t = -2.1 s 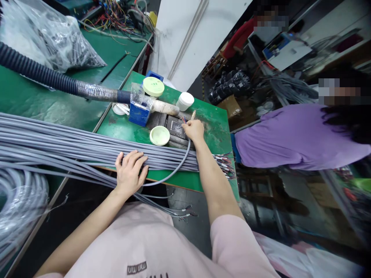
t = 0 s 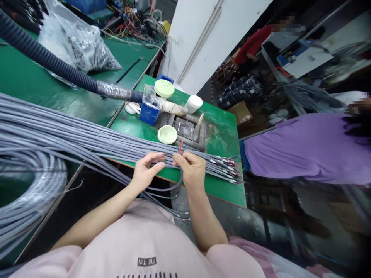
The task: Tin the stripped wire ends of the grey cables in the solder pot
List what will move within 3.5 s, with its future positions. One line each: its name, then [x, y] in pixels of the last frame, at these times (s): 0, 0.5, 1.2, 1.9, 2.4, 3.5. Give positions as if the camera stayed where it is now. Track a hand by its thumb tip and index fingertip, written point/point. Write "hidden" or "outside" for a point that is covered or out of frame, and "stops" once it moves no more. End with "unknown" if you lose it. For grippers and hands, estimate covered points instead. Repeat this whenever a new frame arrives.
grey cable with stripped wire ends: [179, 184] [174, 193] [167, 195] [166, 205] [172, 201] [200, 163]
left hand: [164, 163]/[164, 156] [173, 172]/[172, 165] [173, 175]/[169, 175] [168, 182]/[169, 180] [162, 164]/[165, 162] [148, 167]/[155, 161]
right hand: [175, 154]/[174, 164] [173, 162]/[174, 166] [185, 155]/[186, 160] [168, 164]/[167, 163] [173, 178]/[166, 175] [187, 124]/[182, 125]

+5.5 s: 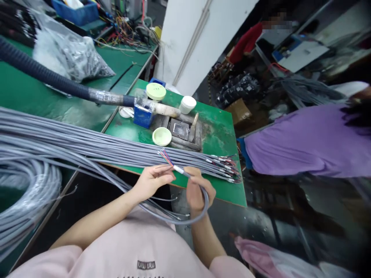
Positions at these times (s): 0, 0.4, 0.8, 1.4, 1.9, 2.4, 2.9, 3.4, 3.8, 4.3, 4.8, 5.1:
grey cable with stripped wire ends: [205, 210] [193, 221] [192, 226] [180, 219] [179, 219] [180, 220] [181, 217] [180, 216] [180, 212] [170, 205] stops
left hand: [174, 177]/[176, 168] [173, 187]/[175, 179] [170, 183]/[172, 181] [173, 182]/[168, 194] [171, 184]/[168, 196] [172, 183]/[167, 192] [173, 185]/[170, 191] [172, 184]/[169, 189] [169, 180]/[169, 180] [161, 168]/[160, 169] [161, 162]/[157, 164] [156, 161]/[155, 156]
right hand: [190, 185]/[186, 182] [182, 197]/[180, 193] [178, 199]/[175, 191] [173, 196]/[170, 202] [173, 198]/[170, 203] [171, 200]/[170, 198] [171, 197]/[172, 184] [170, 195]/[172, 182] [170, 187]/[167, 178] [163, 176]/[162, 166] [160, 177]/[158, 165] [160, 171]/[158, 160]

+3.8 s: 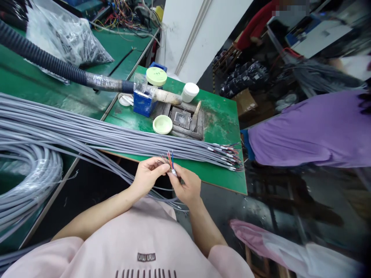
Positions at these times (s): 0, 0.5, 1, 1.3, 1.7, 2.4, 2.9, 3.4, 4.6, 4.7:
grey cable with stripped wire ends: [180, 195] [170, 187] [169, 188] [169, 187] [183, 168] [185, 163] [189, 156] [190, 155] hidden hidden
left hand: [169, 165]/[169, 165] [161, 153]/[160, 154] [161, 146]/[157, 149] [156, 145]/[155, 141] [149, 147]/[149, 139] [150, 147]/[151, 141] stops
right hand: [170, 172]/[168, 163] [163, 161]/[162, 149] [160, 162]/[158, 150] [160, 156]/[158, 145] [168, 127]/[168, 124] [172, 123]/[172, 120] [183, 117]/[186, 116] [183, 117]/[186, 116] unknown

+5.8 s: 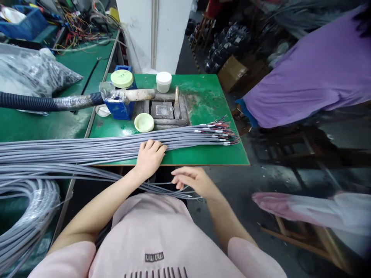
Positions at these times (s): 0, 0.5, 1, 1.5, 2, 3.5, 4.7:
grey cable with stripped wire ends: hidden [170, 146] [190, 180] [176, 185] [178, 187] [170, 152] [178, 142]
left hand: [164, 151]/[166, 147] [165, 149]/[169, 146] [168, 164]/[169, 157] [155, 147]/[158, 149] [154, 152]/[155, 157] [144, 148]/[142, 140] [144, 148]/[142, 140]
right hand: [177, 176]/[173, 174] [183, 154]/[176, 149] [195, 160]/[186, 160] [170, 170]/[163, 172] [165, 175]/[160, 165] [144, 116]/[152, 121] [167, 107]/[169, 112]

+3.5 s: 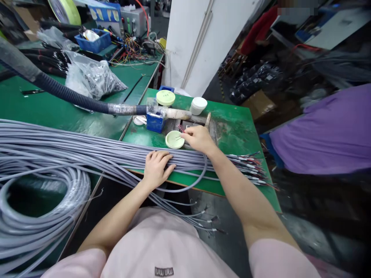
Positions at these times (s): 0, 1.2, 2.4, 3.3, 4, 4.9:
grey cable with stripped wire ends: [201, 176] [204, 165] [197, 176] [205, 164] [206, 173] [199, 204]
left hand: [175, 164]/[173, 156] [174, 164]/[173, 156] [174, 164]/[173, 157] [174, 165]/[173, 156] [174, 164]/[173, 157] [187, 168]/[186, 169]
right hand: [181, 134]/[188, 141] [199, 129]/[200, 134] [175, 136]/[176, 140] [198, 129]/[199, 132] [199, 138]/[204, 147] [188, 175]/[186, 173]

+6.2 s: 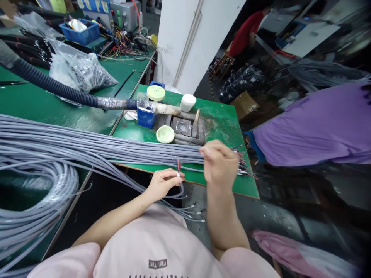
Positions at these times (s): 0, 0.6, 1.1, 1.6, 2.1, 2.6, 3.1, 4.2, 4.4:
grey cable with stripped wire ends: [181, 192] [181, 190] [183, 193] [208, 179] [206, 155] [206, 172] [206, 168] [207, 136] [207, 129]
left hand: [183, 178]/[184, 176] [182, 176]/[182, 176] [173, 168]/[177, 167] [177, 173]/[181, 166] [172, 180]/[177, 177] [156, 144]/[158, 147] [169, 157]/[169, 157] [171, 172]/[177, 166] [171, 171]/[177, 165]
right hand: [202, 150]/[199, 156] [181, 161]/[179, 159] [183, 162]/[180, 162] [193, 150]/[187, 144] [187, 124]/[183, 124] [187, 142]/[182, 141] [188, 135]/[183, 135] [187, 114]/[185, 116] [197, 110]/[194, 113]

